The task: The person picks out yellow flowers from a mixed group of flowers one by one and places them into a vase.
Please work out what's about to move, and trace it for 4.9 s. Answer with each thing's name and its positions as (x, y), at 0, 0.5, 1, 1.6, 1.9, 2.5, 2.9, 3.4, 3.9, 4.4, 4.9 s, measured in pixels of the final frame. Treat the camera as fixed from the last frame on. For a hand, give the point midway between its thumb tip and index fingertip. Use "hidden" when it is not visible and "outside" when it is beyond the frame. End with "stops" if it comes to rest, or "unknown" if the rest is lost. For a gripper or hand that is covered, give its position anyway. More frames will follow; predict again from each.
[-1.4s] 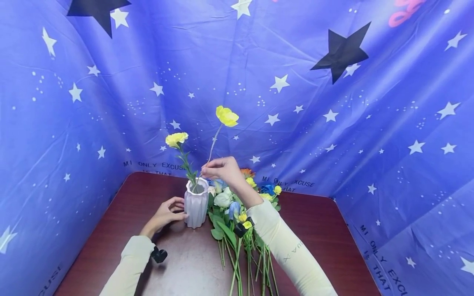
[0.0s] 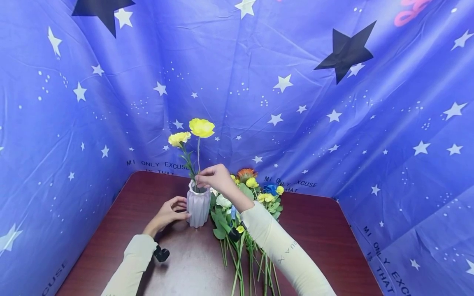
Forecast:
single-bloom yellow poppy: (199, 151) (197, 151) (193, 155) (184, 158) (183, 159) (182, 161) (181, 163) (181, 164) (180, 165) (183, 167) (187, 175)
right hand: (201, 179) (201, 180) (200, 184) (199, 187) stops

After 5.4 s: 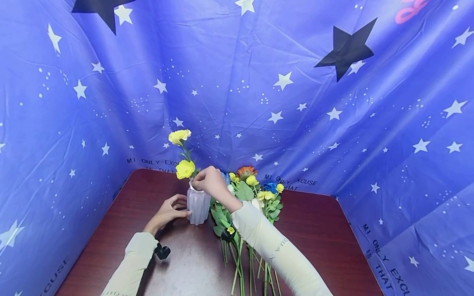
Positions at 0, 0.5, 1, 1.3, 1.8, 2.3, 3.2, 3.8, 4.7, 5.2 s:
right hand: (198, 184) (217, 178) (239, 177) (251, 180) (264, 190) (268, 200) (276, 215) (273, 218) stops

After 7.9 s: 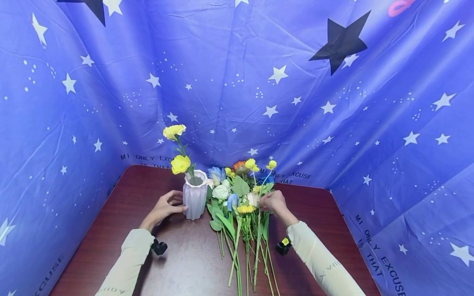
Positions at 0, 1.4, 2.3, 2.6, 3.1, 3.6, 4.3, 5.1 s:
two-bloom yellow poppy stem: (260, 201) (256, 198) (254, 190) (254, 181) (254, 168) (251, 156) (251, 134) (250, 119)
right hand: (266, 205) (262, 201) (259, 192) (259, 183) (259, 169) (256, 156) (254, 134) (253, 119)

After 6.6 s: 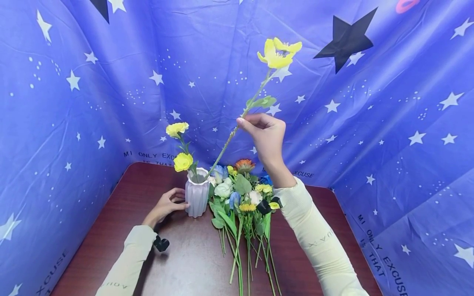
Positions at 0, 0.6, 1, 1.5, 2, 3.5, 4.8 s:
two-bloom yellow poppy stem: (242, 118) (238, 121) (236, 122) (234, 124) (231, 126) (222, 138) (215, 148)
right hand: (246, 119) (241, 122) (240, 123) (239, 125) (235, 127) (225, 141) (218, 153)

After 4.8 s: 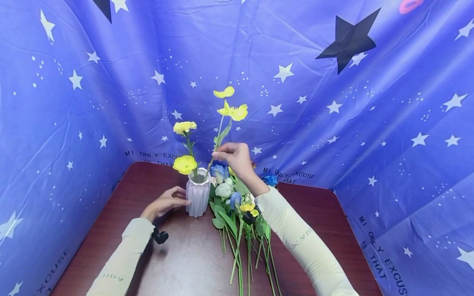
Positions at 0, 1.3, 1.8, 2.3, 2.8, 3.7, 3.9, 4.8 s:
two-bloom yellow poppy stem: (216, 148) (211, 153) (206, 155) (205, 155) (205, 154) (204, 154) stops
right hand: (219, 153) (215, 160) (213, 160) (213, 159) (212, 158) (211, 159) (211, 160) (220, 163)

